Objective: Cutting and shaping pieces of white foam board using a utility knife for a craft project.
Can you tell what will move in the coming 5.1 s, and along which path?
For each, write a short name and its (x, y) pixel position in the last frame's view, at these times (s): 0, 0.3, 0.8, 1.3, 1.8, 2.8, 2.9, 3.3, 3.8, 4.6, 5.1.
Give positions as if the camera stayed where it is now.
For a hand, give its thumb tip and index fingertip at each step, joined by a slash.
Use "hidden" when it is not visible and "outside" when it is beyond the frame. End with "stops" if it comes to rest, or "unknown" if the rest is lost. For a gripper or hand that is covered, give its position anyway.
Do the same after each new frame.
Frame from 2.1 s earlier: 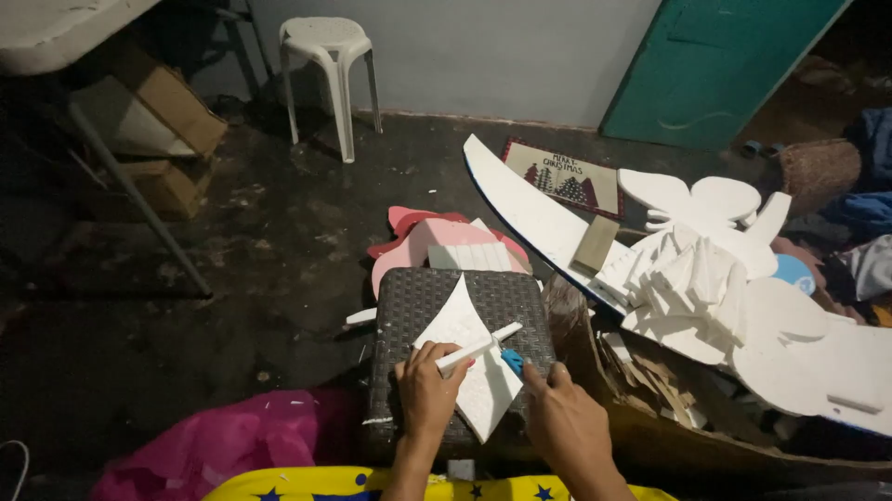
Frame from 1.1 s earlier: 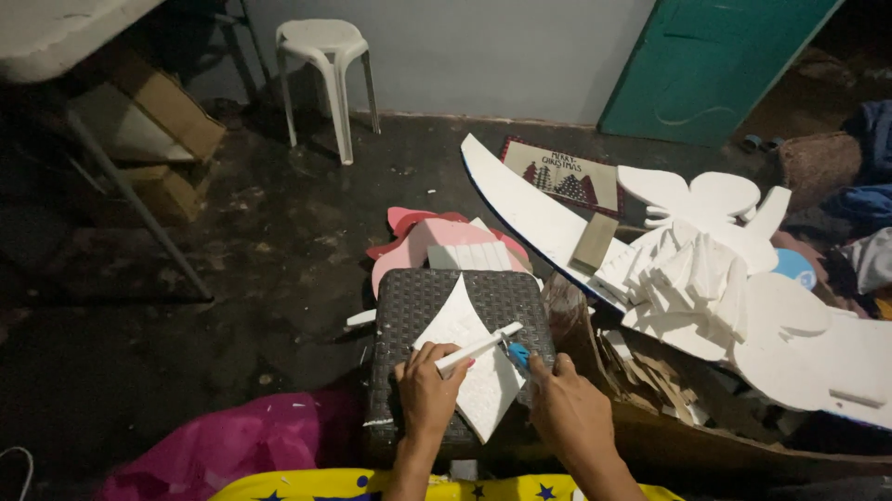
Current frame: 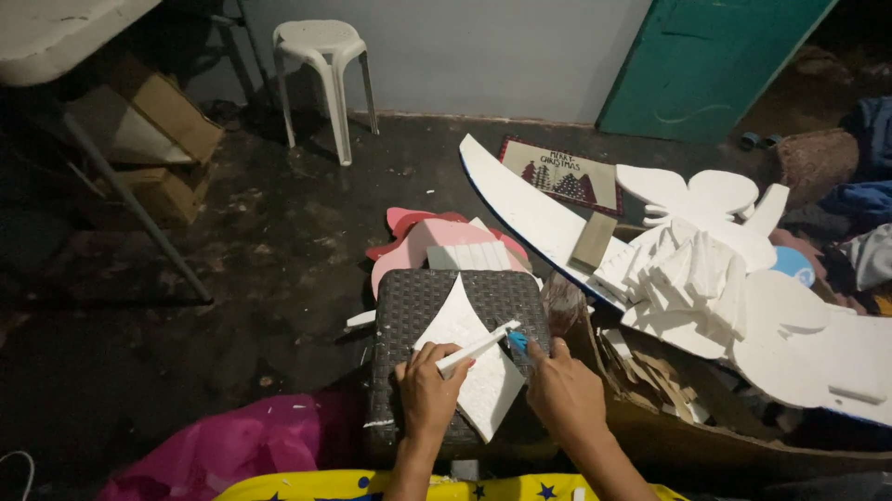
blue utility knife: (519, 341) (531, 347) (483, 358) (482, 359) (485, 356) (495, 360) (498, 361) (515, 356) (514, 336) (517, 355) (504, 360)
narrow tapered white foam piece: (477, 345) (480, 347) (426, 359) (431, 361) (428, 359) (428, 356) (429, 355) (421, 359) (481, 330) (447, 346) (454, 345)
left hand: (470, 363)/(460, 354) (471, 365)/(461, 354) (422, 370)/(403, 343) (452, 350)/(449, 337) (453, 349)/(447, 333) (449, 350)/(444, 328) (448, 349)/(444, 327) (446, 350)/(444, 331) (485, 331)/(480, 313) (441, 318)/(431, 301) (457, 360)/(450, 337)
right hand: (539, 371)/(536, 346) (550, 378)/(547, 354) (501, 398)/(499, 365) (502, 396)/(499, 360) (505, 393)/(502, 361) (516, 401)/(512, 364) (519, 400)/(515, 366) (530, 390)/(530, 362) (524, 369)/(520, 331) (528, 386)/(525, 351) (519, 393)/(513, 353)

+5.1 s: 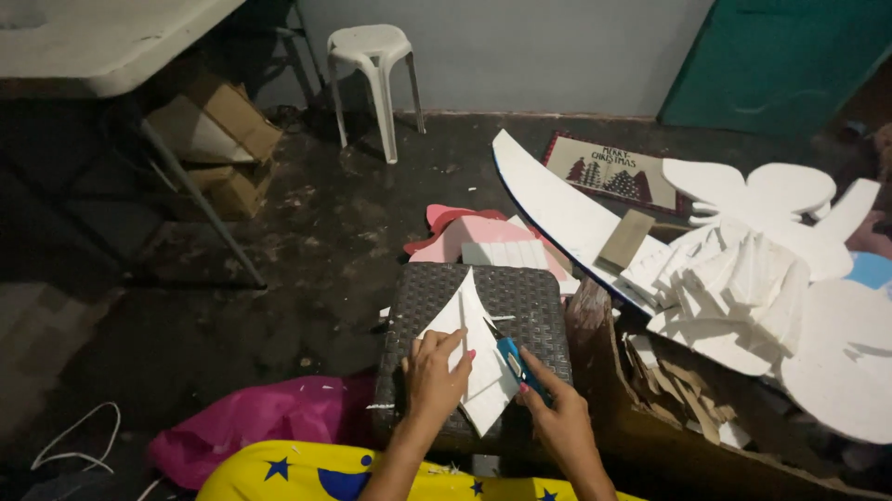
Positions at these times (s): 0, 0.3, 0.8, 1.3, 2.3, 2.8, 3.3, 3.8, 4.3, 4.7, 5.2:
blue utility knife: (513, 359) (503, 339) (485, 321) (483, 319) (485, 325) (485, 328) (490, 342) (493, 350) (500, 366) (503, 378) (508, 390)
right hand: (525, 393)/(524, 353) (514, 374)/(512, 336) (502, 355)/(494, 317) (499, 354)/(494, 318) (502, 358)/(496, 322) (504, 361)/(498, 328) (506, 377)/(504, 346) (507, 385)/(506, 352) (520, 409)/(515, 372) (523, 425)/(517, 384) (528, 436)/(521, 398)

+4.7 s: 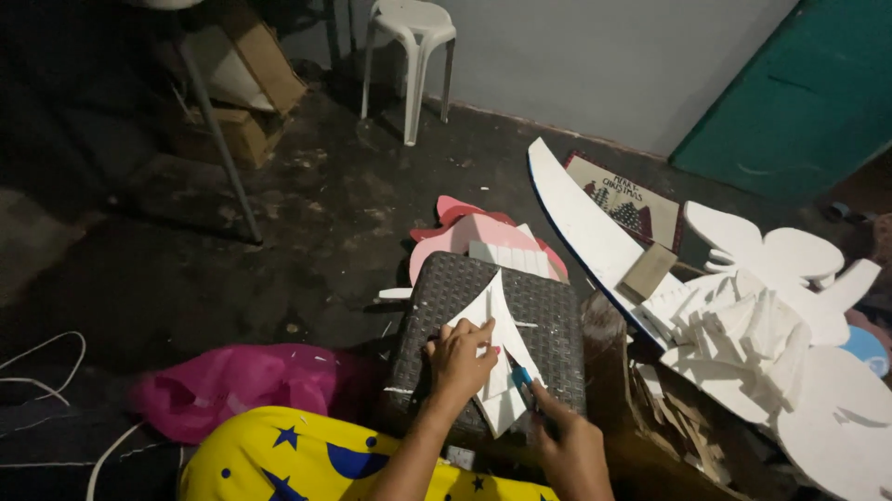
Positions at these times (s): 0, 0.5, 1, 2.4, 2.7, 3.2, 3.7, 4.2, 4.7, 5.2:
blue utility knife: (524, 381) (522, 394) (524, 418) (614, 385) (611, 392) (558, 387) (528, 368) stops
narrow tapered white foam piece: (493, 342) (493, 345) (493, 344) (487, 342) (508, 361) (506, 380) stops
left hand: (493, 352)/(495, 324) (492, 354)/(493, 328) (493, 351)/(493, 324) (479, 341)/(492, 324) (520, 366)/(509, 313) (488, 338)/(485, 320) (496, 349)/(494, 337) stops
right hand: (541, 430)/(537, 389) (537, 441)/(533, 403) (539, 475)/(536, 428) (605, 419)/(628, 388) (604, 428)/(625, 395) (558, 429)/(572, 388) (539, 413)/(539, 373) stops

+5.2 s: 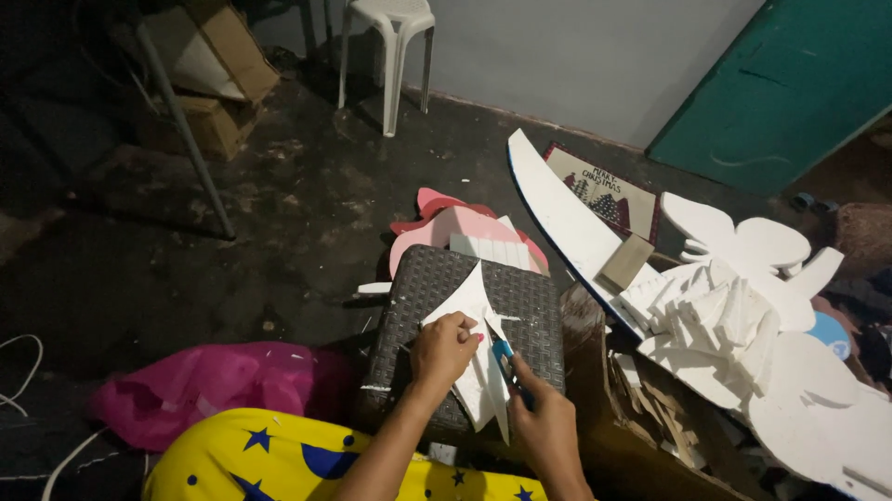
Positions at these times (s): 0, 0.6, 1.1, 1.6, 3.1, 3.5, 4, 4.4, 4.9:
blue utility knife: (505, 356) (503, 365) (505, 371) (511, 390) (507, 401) (507, 408) (507, 415) (509, 427) (512, 451)
left hand: (475, 339)/(472, 330) (475, 340)/(471, 332) (477, 341)/(473, 332) (475, 342)/(472, 333) (475, 341)/(471, 317) (474, 341)/(470, 317) (490, 352)/(472, 317) stops
right hand: (517, 402)/(517, 361) (517, 407)/(518, 371) (520, 415)/(518, 378) (534, 445)/(527, 394) (523, 453)/(520, 406) (536, 471)/(525, 414) (528, 475)/(521, 424) (529, 485)/(523, 436) outside/(523, 455)

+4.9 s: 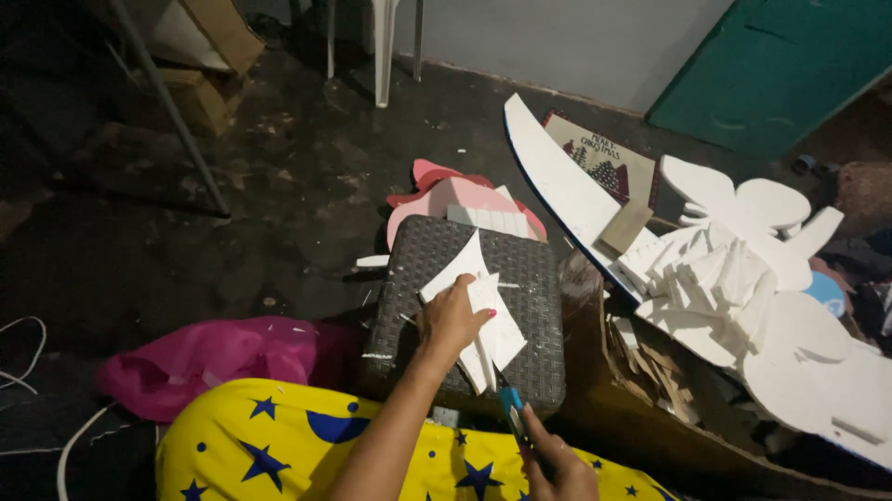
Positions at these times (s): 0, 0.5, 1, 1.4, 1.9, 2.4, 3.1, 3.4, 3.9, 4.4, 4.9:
blue utility knife: (513, 408) (510, 415) (507, 419) (505, 421) (526, 425) (514, 390) (519, 385) (520, 361) (508, 351) (514, 332) (506, 331)
right hand: (531, 461)/(524, 411) (527, 473)/(523, 422) (517, 472)/(519, 431) (511, 476)/(517, 429) (536, 476)/(543, 428) (524, 441)/(525, 397) (533, 437)/(538, 391) (534, 418)/(537, 369) (522, 401)/(523, 357) (527, 380)/(529, 337) (518, 376)/(521, 339)

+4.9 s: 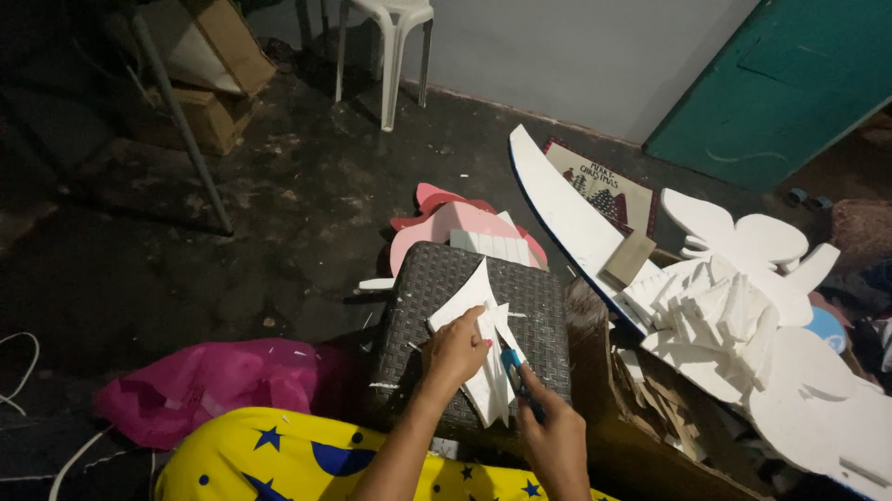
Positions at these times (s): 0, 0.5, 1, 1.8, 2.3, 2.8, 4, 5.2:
blue utility knife: (511, 365) (508, 364) (512, 347) (510, 358) (508, 374) (514, 369) (525, 444) (525, 461)
right hand: (524, 411)/(526, 373) (521, 410)/(521, 370) (522, 387)/(524, 350) (523, 400)/(521, 364) (521, 416)/(521, 380) (523, 410)/(529, 376) (539, 492)/(540, 451) outside/(527, 468)

